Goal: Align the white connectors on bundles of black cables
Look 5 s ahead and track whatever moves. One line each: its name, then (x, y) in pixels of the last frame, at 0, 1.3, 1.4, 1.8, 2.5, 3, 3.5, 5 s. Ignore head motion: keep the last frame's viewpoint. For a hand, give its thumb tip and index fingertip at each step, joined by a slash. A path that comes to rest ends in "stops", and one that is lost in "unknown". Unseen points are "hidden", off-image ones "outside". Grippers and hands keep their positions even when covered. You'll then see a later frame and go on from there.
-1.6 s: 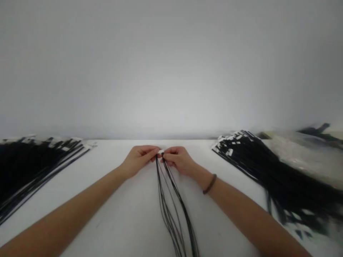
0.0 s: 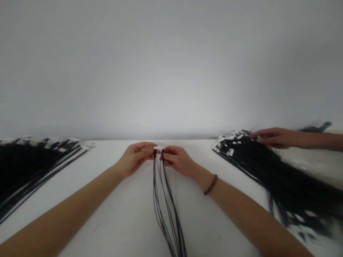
black cable bundle with white connectors: (173, 201) (168, 199) (168, 198) (167, 199) (163, 199) (157, 202) (164, 202) (139, 154)
left hand: (154, 151)/(156, 146) (155, 153)/(156, 148) (155, 153)/(157, 148) (155, 152)/(156, 148) (154, 154)/(154, 148) (155, 156)/(155, 150) (157, 155)/(159, 146) (120, 90)/(121, 83)
right hand: (162, 156)/(162, 154) (162, 157)/(163, 155) (161, 157)/(163, 156) (162, 158)/(164, 156) (160, 158)/(164, 157) (160, 160)/(164, 158) (157, 166)/(159, 162) (141, 205)/(145, 204)

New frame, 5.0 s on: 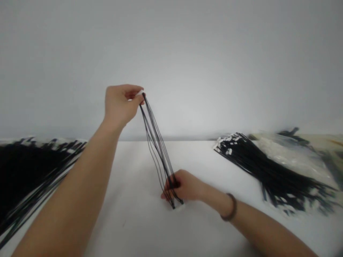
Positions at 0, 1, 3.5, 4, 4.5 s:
black cable bundle with white connectors: (161, 151) (160, 167) hidden hidden hidden
left hand: (144, 94)/(143, 88) (154, 102)/(155, 95) unknown
right hand: (164, 197)/(166, 197) (153, 237)/outside unknown

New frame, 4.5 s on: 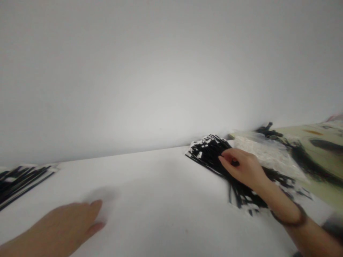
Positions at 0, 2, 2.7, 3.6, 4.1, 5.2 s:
black cable bundle with white connectors: hidden hidden (145, 209) (159, 207) (160, 210) (142, 195)

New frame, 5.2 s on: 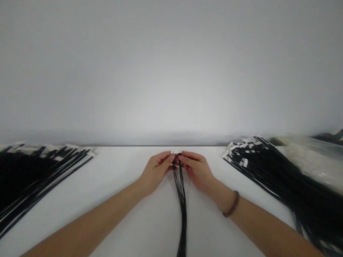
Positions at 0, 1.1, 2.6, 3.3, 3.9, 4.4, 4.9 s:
black cable bundle with white connectors: (183, 204) (183, 209) (182, 211) (182, 212) (182, 214) (181, 214) (178, 214)
right hand: (181, 158)/(181, 153) (182, 158)/(183, 153) (184, 157)/(182, 164) (183, 157)/(179, 160) (182, 157)/(179, 161) (180, 159)/(183, 157) (181, 162)/(179, 161)

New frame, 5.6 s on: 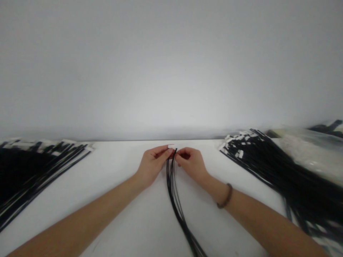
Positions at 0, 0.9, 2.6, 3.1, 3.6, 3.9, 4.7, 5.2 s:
black cable bundle with white connectors: (174, 203) (166, 205) (112, 141) (128, 150) (148, 205) (166, 207) (165, 211) (162, 209)
left hand: (173, 151)/(176, 150) (172, 151)/(175, 150) (32, 85)/(23, 79) unknown
right hand: (177, 155)/(175, 157) (174, 160)/(176, 168) (167, 173)/(165, 175) (188, 145)/(188, 136) (187, 151)/(187, 142) (179, 162)/(177, 152) (179, 160)/(176, 150) (181, 154)/(178, 142)

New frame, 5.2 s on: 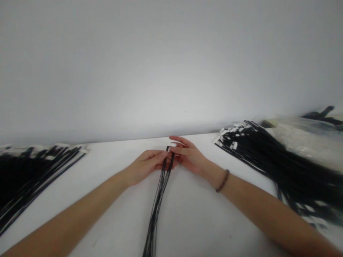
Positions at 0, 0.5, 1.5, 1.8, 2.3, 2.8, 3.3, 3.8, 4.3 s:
black cable bundle with white connectors: (158, 203) (158, 203) (159, 205) (161, 204) (162, 204) (165, 206) (161, 206) stops
left hand: (168, 154)/(176, 158) (170, 161)/(166, 158) (170, 158)/(168, 157) (162, 147)/(166, 150) (164, 149)/(169, 152) (163, 150)/(167, 154) (163, 149)/(166, 153) (163, 149)/(166, 153) (161, 147)/(165, 149)
right hand: (174, 150)/(171, 138) (174, 149)/(171, 143) (176, 147)/(169, 144) (174, 144)/(170, 145) (172, 148)/(170, 144) (173, 148)/(180, 149) (172, 152)/(178, 147) (172, 152)/(178, 148) (172, 154)/(175, 148)

